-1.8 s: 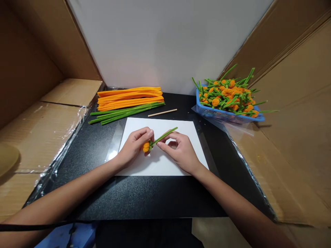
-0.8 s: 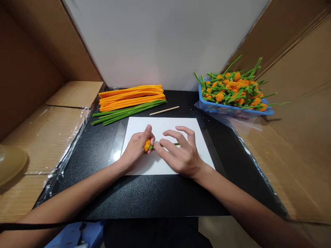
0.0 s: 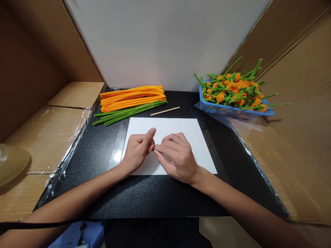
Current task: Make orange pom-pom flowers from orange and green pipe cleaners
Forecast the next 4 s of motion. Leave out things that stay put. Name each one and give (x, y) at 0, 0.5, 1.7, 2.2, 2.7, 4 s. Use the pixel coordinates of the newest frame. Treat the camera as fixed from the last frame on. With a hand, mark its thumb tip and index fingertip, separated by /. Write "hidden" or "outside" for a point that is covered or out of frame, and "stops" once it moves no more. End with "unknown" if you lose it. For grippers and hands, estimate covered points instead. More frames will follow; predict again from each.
orange pom-pom flower with green stem: hidden hidden (160, 138) (157, 141) (155, 148) (156, 149)
left hand: (157, 129)/(150, 154) (170, 164)/(153, 170) (162, 142)/(162, 134) (161, 146)/(161, 143) (166, 154)/(158, 154) (159, 136)/(143, 152)
right hand: (157, 150)/(155, 153) (157, 159)/(160, 166) (167, 139)/(166, 141) (164, 145)/(161, 145) (160, 153)/(162, 152) (166, 149)/(162, 155)

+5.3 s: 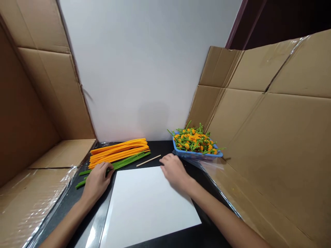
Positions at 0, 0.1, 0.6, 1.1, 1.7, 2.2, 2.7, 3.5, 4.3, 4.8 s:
pair of orange pipe cleaners: hidden hidden hidden hidden hidden hidden (155, 158) (135, 207) (141, 170) (140, 173)
left hand: (113, 170)/(113, 171) (113, 170)/(113, 171) (117, 168)/(115, 168) (112, 166)/(111, 162) (114, 166)/(111, 166) (112, 167)/(110, 167) (117, 165)/(116, 160) (147, 192)/(144, 196) (131, 182)/(139, 176) (137, 182)/(140, 181)
right hand: (162, 164)/(161, 162) (152, 170)/(150, 167) (136, 152)/(134, 152) (133, 145)/(132, 146) (134, 150)/(134, 152) (144, 144)/(139, 145) (156, 165)/(155, 168) (133, 177)/(138, 175) (141, 170)/(138, 175) (139, 175)/(137, 174)

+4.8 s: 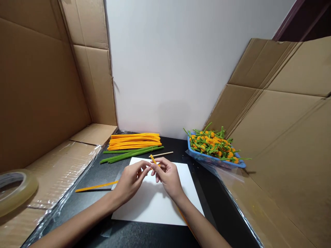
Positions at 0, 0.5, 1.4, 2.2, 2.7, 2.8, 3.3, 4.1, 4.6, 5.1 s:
pair of orange pipe cleaners: (153, 162) (151, 163) (150, 163) (150, 166) (150, 166) (150, 167) (150, 167) (151, 169) (148, 167) (149, 167)
right hand: (152, 163)/(150, 162) (153, 162)/(151, 166) (150, 166)/(148, 161) (151, 165)/(149, 169) (151, 165)/(147, 169) (152, 165)/(147, 170) (152, 165)/(149, 171) (151, 167)/(149, 174) (150, 167)/(147, 169) (150, 167)/(146, 168)

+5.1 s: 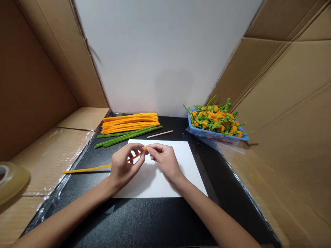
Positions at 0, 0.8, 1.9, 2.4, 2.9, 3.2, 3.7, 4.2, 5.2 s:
left hand: (144, 153)/(144, 149) (145, 153)/(150, 147) (145, 155)/(146, 154) stops
right hand: (147, 148)/(143, 149) (150, 149)/(146, 154) stops

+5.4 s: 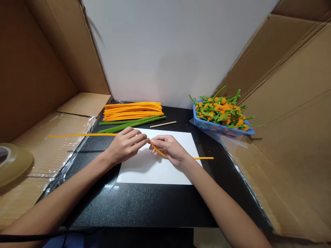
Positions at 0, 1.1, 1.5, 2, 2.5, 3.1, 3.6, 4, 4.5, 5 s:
pair of orange pipe cleaners: (150, 141) (151, 146) (152, 147) (155, 151) (155, 147) (149, 142) (144, 135) (144, 137) (143, 136) (139, 129)
thin wooden stick: (163, 124) (163, 124) (163, 124) (163, 124) (163, 124) (163, 124) (163, 124) (161, 124) (163, 129) (196, 137)
left hand: (144, 141)/(150, 142) (144, 145)/(150, 148) (144, 145)/(150, 149) (151, 151)/(153, 154) (151, 146)/(152, 148) (142, 142)/(146, 143) (142, 135)/(141, 136) (142, 136)/(143, 136) (138, 135)/(143, 135) (135, 128)/(138, 131)
right hand: (151, 141)/(150, 144) (152, 148)/(153, 151) (154, 149)/(156, 155) (158, 154)/(158, 156) (158, 149)/(154, 148) (160, 147)/(155, 145) (175, 136)/(172, 137) (166, 127)/(161, 124) (157, 130)/(153, 132) (183, 135)/(183, 140)

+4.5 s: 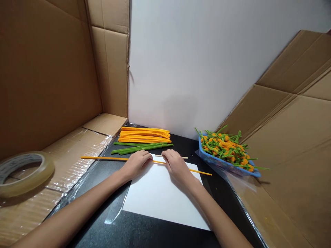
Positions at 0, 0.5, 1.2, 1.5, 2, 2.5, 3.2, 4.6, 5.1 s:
pair of orange pipe cleaners: (153, 162) (150, 154) (149, 157) (149, 157) (144, 170) (129, 176) (129, 171) (128, 196) (121, 209)
thin wooden stick: (172, 157) (203, 170) (216, 165) (221, 163) (213, 162) (196, 155) (191, 162) (198, 175) (187, 168)
left hand: (148, 159)/(152, 161) (148, 154)/(150, 156) (148, 157)/(146, 160) (148, 156)/(146, 159) (160, 163)/(161, 148) (187, 156)/(188, 156) (189, 165)/(188, 166) (183, 169)/(179, 170) (178, 164)/(177, 167)
right hand: (166, 157)/(162, 159) (190, 166)/(190, 172) (203, 163)/(205, 167) (211, 157)/(208, 159) (202, 155)/(195, 163) (198, 155)/(187, 157) (193, 160)/(188, 173) (182, 169)/(178, 171) (188, 163)/(182, 176)

